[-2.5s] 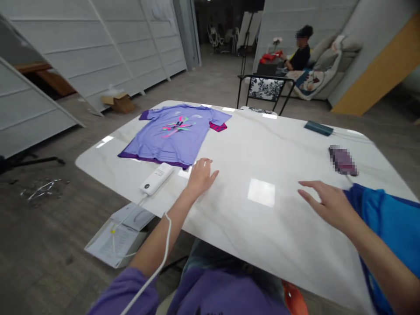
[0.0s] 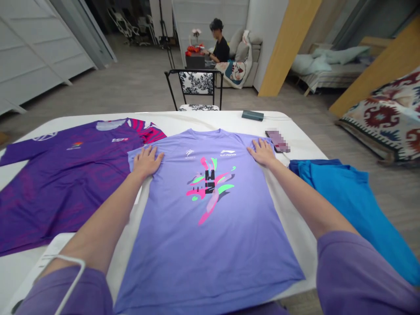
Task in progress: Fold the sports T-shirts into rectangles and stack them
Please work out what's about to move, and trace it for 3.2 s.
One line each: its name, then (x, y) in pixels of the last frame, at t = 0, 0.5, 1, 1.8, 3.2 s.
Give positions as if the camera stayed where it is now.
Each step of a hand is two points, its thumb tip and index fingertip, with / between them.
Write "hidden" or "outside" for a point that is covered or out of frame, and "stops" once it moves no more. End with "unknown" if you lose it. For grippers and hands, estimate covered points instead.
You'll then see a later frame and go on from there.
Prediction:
lavender sports T-shirt: (209, 199) (210, 192) (210, 206) (204, 206) (232, 201)
left hand: (165, 155)/(159, 148) (176, 179)/(169, 165) (162, 271)/(157, 239) (138, 284)/(127, 284) (238, 291)/(238, 272)
right hand: (247, 148)/(253, 141) (247, 176)/(251, 158) (272, 259)/(269, 226) (142, 172)/(149, 169) (245, 147)/(247, 140)

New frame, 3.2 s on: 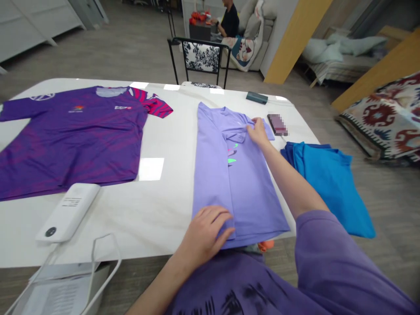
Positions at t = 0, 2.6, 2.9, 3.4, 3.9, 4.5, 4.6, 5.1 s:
lavender sports T-shirt: (231, 171) (205, 168) (205, 166) (205, 170) (208, 169) (208, 169) (208, 169) (212, 177)
left hand: (232, 230)/(232, 218) (204, 221)/(211, 220) (191, 220)/(190, 214) (200, 226)/(206, 202) (202, 229)/(208, 204) (215, 236)/(216, 210) (215, 248)/(214, 217) (184, 258)/(204, 246)
right hand: (247, 126)/(249, 120) (203, 94)/(206, 93) (199, 97)/(200, 95) (197, 115)/(195, 110) (204, 114)/(207, 109) (212, 152)/(211, 144) (225, 193)/(218, 179) (245, 247)/(229, 243)

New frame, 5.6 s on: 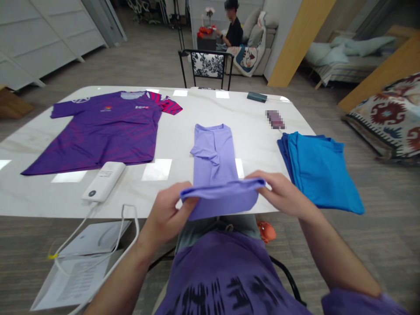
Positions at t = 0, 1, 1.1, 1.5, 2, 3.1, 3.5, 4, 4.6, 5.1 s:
lavender sports T-shirt: (217, 171) (214, 159) (213, 158) (220, 140) (363, 104) (329, 167) stops
dark purple T-shirt with pink-striped sleeve: (108, 129) (108, 129) (108, 129) (108, 129) (108, 129) (108, 129) (108, 129) (120, 133) (200, 149) (201, 145)
left hand: (198, 192)/(196, 202) (199, 131)/(191, 129) (200, 132)/(193, 132) (216, 111)/(205, 107) (385, 66)/(362, 51) (173, 151)/(167, 144) (165, 160)/(154, 151) (172, 162)/(168, 153) (268, 205)/(265, 182) (165, 186)/(159, 174)
right hand: (251, 186)/(238, 183) (224, 130)/(233, 128) (225, 131)/(231, 131) (238, 112)/(241, 113) outside (296, 152)/(293, 140) (197, 139)/(199, 136) (176, 115)/(181, 114) (245, 120)/(252, 123) (244, 180)/(242, 170)

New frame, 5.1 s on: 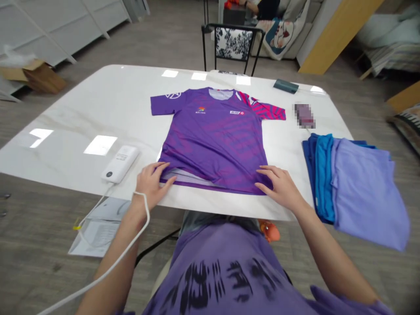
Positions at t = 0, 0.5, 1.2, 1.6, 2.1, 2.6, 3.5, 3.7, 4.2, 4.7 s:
dark purple T-shirt with pink-striped sleeve: (215, 138) (212, 143) (211, 154) (212, 158) (206, 158) (207, 160) (218, 162) (218, 162) (208, 158) (199, 161)
left hand: (175, 176)/(171, 163) (153, 177)/(153, 173) (143, 202)/(141, 200) (191, 169)/(189, 156) (189, 173)/(186, 154) (189, 174)/(187, 155) (192, 173)/(185, 156) (191, 172)/(184, 156) (147, 188)/(141, 186) (142, 198)/(140, 201)
right hand: (257, 183)/(256, 172) (272, 195)/(271, 192) (278, 214)/(276, 212) (278, 139)/(275, 137) (283, 117)/(283, 117) (271, 119)/(279, 114) (183, 122)/(188, 115) (158, 113)/(166, 108) (143, 112)/(154, 108) (148, 83)/(153, 91)

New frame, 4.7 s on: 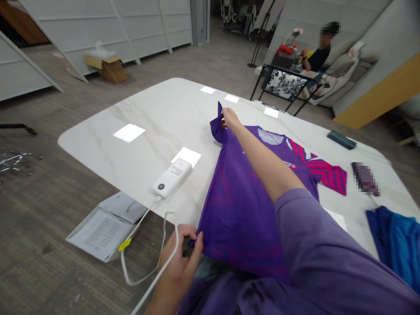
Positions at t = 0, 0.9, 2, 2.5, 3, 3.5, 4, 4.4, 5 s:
dark purple T-shirt with pink-striped sleeve: (256, 201) (279, 208) (278, 200) (267, 194) (263, 192) (273, 195) (276, 193) (265, 192) (262, 193)
left hand: (200, 235)/(197, 239) (263, 240)/(264, 214) (262, 245)/(265, 212) (296, 254)/(296, 230) (352, 309)/(336, 283) (337, 291)/(338, 286) (287, 258)/(290, 260) (262, 255)/(259, 255) (260, 246)/(256, 252)
right hand: (221, 107)/(219, 114) (277, 158)/(283, 150) (252, 138)/(254, 131) (322, 154)/(332, 153) unknown

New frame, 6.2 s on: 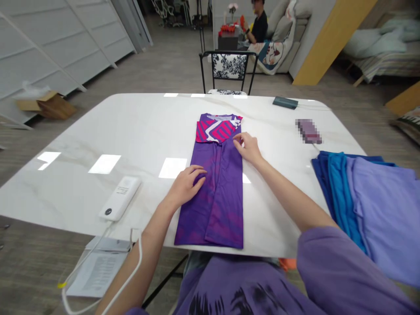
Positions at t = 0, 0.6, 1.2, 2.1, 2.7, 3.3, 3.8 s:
dark purple T-shirt with pink-striped sleeve: (215, 179) (216, 184) (226, 243) (225, 180) (225, 178) hidden outside
left hand: (203, 177)/(206, 172) (183, 251)/(196, 245) outside (218, 160)/(215, 150) (211, 147)/(206, 145) unknown
right hand: (235, 142)/(232, 141) (245, 253)/(234, 242) outside (233, 159)/(236, 148) (244, 148)/(245, 146) outside outside

